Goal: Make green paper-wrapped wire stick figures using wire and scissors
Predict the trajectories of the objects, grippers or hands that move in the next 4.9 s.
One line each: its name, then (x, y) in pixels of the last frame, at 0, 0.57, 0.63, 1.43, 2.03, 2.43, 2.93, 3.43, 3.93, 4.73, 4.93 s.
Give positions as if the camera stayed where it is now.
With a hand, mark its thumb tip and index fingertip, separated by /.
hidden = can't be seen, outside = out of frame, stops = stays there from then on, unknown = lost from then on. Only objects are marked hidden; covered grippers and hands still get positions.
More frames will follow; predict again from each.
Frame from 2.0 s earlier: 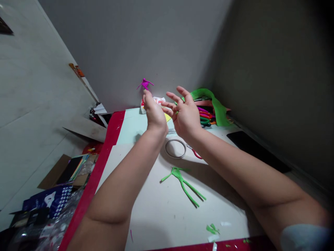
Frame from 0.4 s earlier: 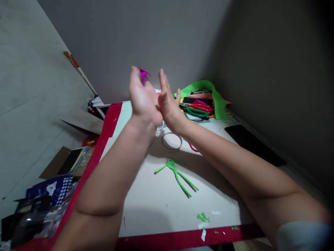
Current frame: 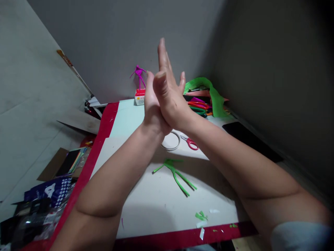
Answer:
small green paper wad: hidden hidden hidden (156, 97) (158, 94) (157, 98) (157, 95) (159, 99) (180, 130) (177, 156) (174, 152)
right hand: (154, 66)/(155, 44) (152, 74)/(156, 43) (155, 76)/(163, 40) (157, 99)/(157, 96) (158, 97)/(159, 92) (156, 101)/(160, 94) (154, 99)/(156, 93) (153, 102)/(157, 98) (174, 125)/(169, 123) (174, 162)/(173, 155) (175, 158)/(174, 157)

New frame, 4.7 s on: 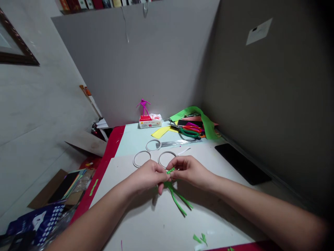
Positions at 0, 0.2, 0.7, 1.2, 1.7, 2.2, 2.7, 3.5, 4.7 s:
left hand: (170, 177)/(169, 185) (170, 175)/(171, 181) (168, 170)/(168, 175) (169, 171)/(167, 179) (170, 172)/(173, 180) (169, 165)/(161, 177) (169, 166)/(166, 179) (172, 172)/(175, 177) (169, 175)/(170, 184)
right hand: (168, 176)/(168, 170) (170, 173)/(169, 173) (173, 171)/(167, 169) (170, 167)/(171, 169) (169, 169)/(169, 169) (171, 169)/(165, 162) (172, 167)/(170, 168) (172, 167)/(168, 168) (173, 176)/(169, 178)

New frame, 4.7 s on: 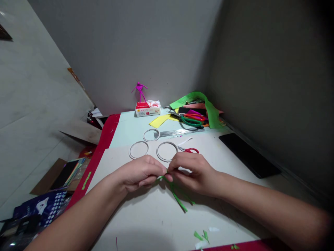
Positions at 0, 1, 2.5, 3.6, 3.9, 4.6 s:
left hand: (169, 173)/(170, 184) (168, 169)/(174, 184) (171, 164)/(167, 179) (172, 163)/(172, 169) (175, 161)/(175, 163) (176, 161)/(170, 167)
right hand: (173, 174)/(169, 177) (170, 165)/(170, 165) (171, 164)/(170, 162) (171, 167)/(170, 162) (172, 164)/(170, 159) (176, 163)/(172, 163)

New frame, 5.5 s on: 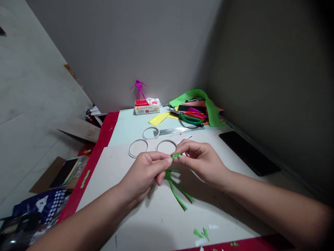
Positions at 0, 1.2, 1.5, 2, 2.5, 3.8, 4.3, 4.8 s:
small green paper wad: (176, 156) (174, 159) (173, 161) (173, 157) (172, 159) (154, 140) (158, 150) (163, 162)
thin white tape roll: (166, 149) (166, 149) (166, 149) (166, 149) (166, 149) (164, 146) (164, 160) (168, 158)
left hand: (174, 159)/(176, 164) (175, 160)/(181, 166) (174, 161)/(177, 169) (176, 162)/(179, 169) (175, 162)/(175, 168) (155, 144)/(157, 152) (165, 156)/(168, 169) (173, 166)/(174, 173)
right hand: (174, 158)/(175, 159) (179, 160)/(172, 158) (176, 162)/(173, 163) (174, 157)/(173, 159) (177, 158)/(170, 156) (176, 152)/(172, 154) (174, 153)/(173, 156) (176, 158)/(169, 151)

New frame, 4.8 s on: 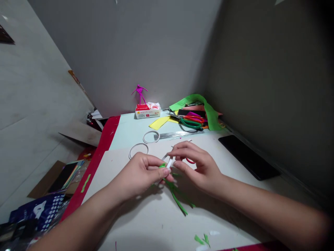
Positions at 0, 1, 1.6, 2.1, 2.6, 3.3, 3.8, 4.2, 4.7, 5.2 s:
small green paper wad: (163, 167) (164, 168) (166, 172) (166, 167) (159, 155) (168, 163) (169, 164) (171, 168) (171, 165) (170, 163)
thin white tape roll: (168, 163) (164, 163) (162, 176) (160, 179) (178, 171) (181, 158) (178, 157) stops
left hand: (173, 170)/(174, 178) (172, 169)/(172, 181) (178, 176)/(179, 191) (176, 176)/(175, 192) (165, 158)/(171, 164) (178, 164)/(180, 170) (175, 164)/(184, 162) (177, 171)/(181, 173) (171, 166)/(174, 180) (174, 164)/(178, 169)
right hand: (176, 163)/(169, 156) (173, 171)/(172, 171) (178, 172)/(178, 178) (178, 161)/(181, 166) (176, 154)/(182, 147) (173, 166)/(173, 155) (175, 166)/(174, 153) (174, 172)/(170, 160) (171, 167)/(177, 153) (175, 162)/(181, 153)

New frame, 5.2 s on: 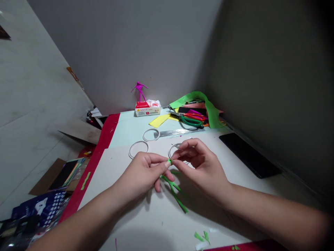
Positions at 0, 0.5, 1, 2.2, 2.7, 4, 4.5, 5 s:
small green paper wad: (170, 161) (168, 161) (171, 160) (166, 151) (167, 151) (166, 152) (169, 154) (169, 160)
left hand: (174, 163)/(178, 168) (172, 163)/(175, 181) (173, 162)/(180, 168) (166, 156)/(166, 162) (165, 162)/(163, 166) (168, 156)/(167, 164) (168, 158)/(167, 172) (171, 161)/(170, 178)
right hand: (175, 160)/(182, 151) (173, 163)/(178, 149) (175, 159)/(186, 150) (175, 161)/(168, 154) (171, 173)/(159, 154) (177, 162)/(166, 154) (179, 167)/(167, 155) (175, 166)/(169, 162)

